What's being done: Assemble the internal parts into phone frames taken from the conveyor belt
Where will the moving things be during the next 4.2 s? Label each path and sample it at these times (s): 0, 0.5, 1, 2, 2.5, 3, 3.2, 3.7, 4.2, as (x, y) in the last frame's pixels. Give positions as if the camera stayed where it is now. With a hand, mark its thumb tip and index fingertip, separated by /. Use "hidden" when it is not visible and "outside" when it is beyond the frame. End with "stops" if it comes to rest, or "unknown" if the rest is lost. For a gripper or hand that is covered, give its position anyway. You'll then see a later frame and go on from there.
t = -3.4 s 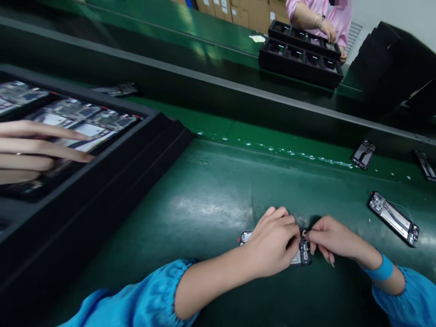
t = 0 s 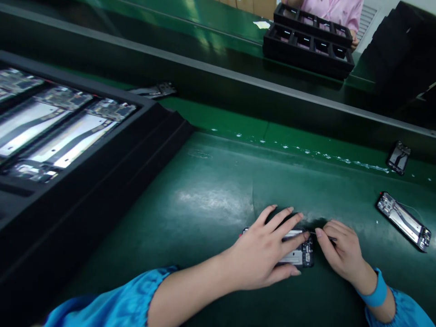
open phone frame with black flex cable: (286, 248) (288, 250) (286, 251) (277, 253) (281, 257) (286, 258) (293, 261) (308, 252) (309, 251)
thin black tweezers: (326, 237) (317, 224) (313, 223) (315, 223) hidden hidden hidden hidden hidden
left hand: (300, 274)/(310, 235) (299, 269)/(305, 237) (292, 257)/(296, 237) (265, 226)/(267, 236) (291, 224)/(293, 233) (298, 227)/(298, 228) (290, 232)/(287, 228) (295, 226)/(302, 224) (295, 227)/(303, 225)
right hand: (318, 231)/(325, 248) (309, 232)/(317, 248) (310, 236)/(313, 250) (308, 235)/(312, 252) (307, 235)/(309, 250) (303, 232)/(307, 247) (316, 216)/(308, 225) (307, 221)/(304, 230) (309, 222)/(308, 234)

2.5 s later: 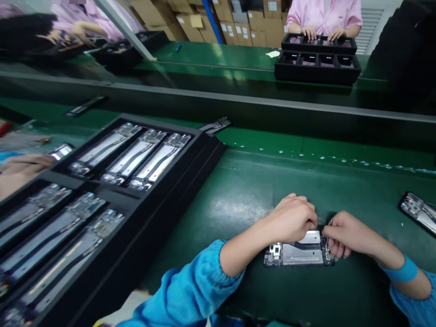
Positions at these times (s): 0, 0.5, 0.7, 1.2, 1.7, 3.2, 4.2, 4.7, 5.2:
open phone frame with black flex cable: (300, 251) (310, 255) (318, 259) (331, 249) (331, 245) (359, 144) stops
open phone frame with black flex cable: (420, 213) (420, 213) (420, 213) (420, 213) (420, 213) (331, 227) (306, 229) (305, 233) (307, 237)
left hand: (308, 224)/(311, 233) (315, 226)/(315, 228) (308, 231)/(305, 228) (311, 224)/(318, 223) (312, 225)/(319, 224) (325, 243)/(331, 206) (320, 223)/(322, 207) (320, 222)/(316, 226) (319, 224)/(316, 230)
right hand: (326, 236)/(328, 250) (322, 233)/(327, 247) (332, 216)/(326, 225) (323, 220)/(321, 229) (324, 220)/(325, 232) (346, 226)/(353, 217) (327, 232)/(333, 232) (328, 232)/(332, 247) (324, 228)/(332, 246)

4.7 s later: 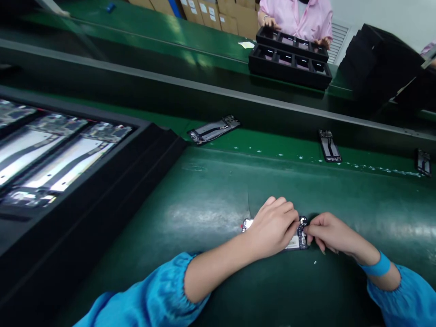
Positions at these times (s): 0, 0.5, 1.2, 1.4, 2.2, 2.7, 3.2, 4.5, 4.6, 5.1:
thin black tweezers: hidden hidden hidden hidden (319, 229) (316, 219) (308, 213) stops
left hand: (298, 222)/(295, 227) (298, 225)/(294, 230) (295, 219)/(295, 224) (297, 217)/(297, 223) (298, 260)/(304, 223) (297, 259)/(304, 223) (296, 253)/(300, 225) (265, 221)/(266, 224) stops
right hand: (306, 231)/(310, 245) (302, 228)/(309, 244) (305, 227)/(310, 240) (305, 228)/(310, 240) (311, 229)/(313, 241) (310, 216)/(310, 230) (302, 222)/(311, 237) (303, 225)/(308, 240) stops

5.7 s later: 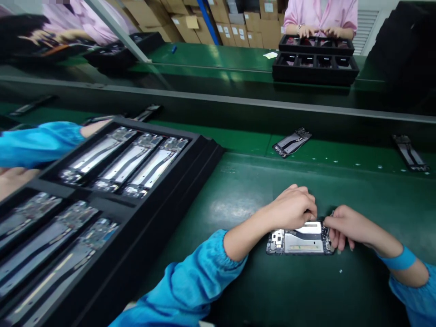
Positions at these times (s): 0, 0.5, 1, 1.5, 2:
open phone frame with black flex cable: (300, 239) (301, 239) (322, 235) (325, 237) (358, 152)
open phone frame with black flex cable: (292, 143) (292, 143) (292, 143) (292, 143) (308, 146)
left hand: (309, 216)/(312, 224) (312, 222)/(310, 219) (324, 224)/(330, 224) (328, 224)/(334, 223) (301, 158)/(287, 139)
right hand: (326, 226)/(331, 242) (326, 219)/(327, 236) (331, 223)/(330, 234) (333, 221)/(340, 235) (363, 157)/(362, 162)

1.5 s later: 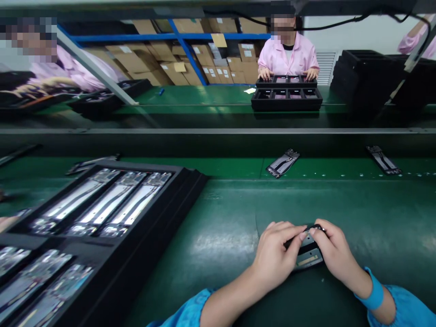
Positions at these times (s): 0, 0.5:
open phone frame with black flex cable: (305, 248) (330, 163)
left hand: (304, 234)/(311, 232) (282, 175)/(268, 160)
right hand: (311, 230)/(318, 243) (335, 167)/(335, 172)

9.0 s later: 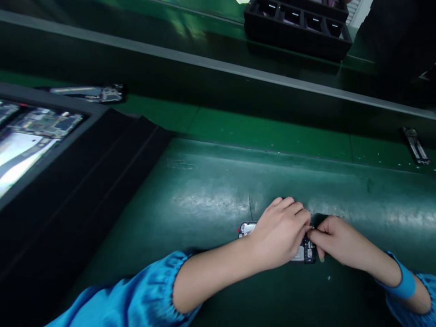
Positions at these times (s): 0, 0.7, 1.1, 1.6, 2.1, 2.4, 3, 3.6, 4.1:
thin black tweezers: hidden (331, 245) (326, 228) (323, 220) (317, 216) (317, 216) (316, 215) (316, 215) (312, 213)
left hand: (306, 223)/(303, 231) (302, 270)/(310, 232) (302, 270)/(309, 231) (302, 266)/(307, 231) (303, 264)/(305, 233) (263, 220)/(265, 224) (267, 221)/(265, 226) (273, 222)/(274, 232) (293, 217)/(297, 225)
right hand: (311, 234)/(321, 259) (322, 241)/(320, 250) (318, 226)/(316, 234) (315, 215)/(322, 234) (312, 226)/(319, 242) (309, 228)/(318, 240) (310, 226)/(316, 241) (309, 226)/(314, 240) (309, 226)/(312, 239)

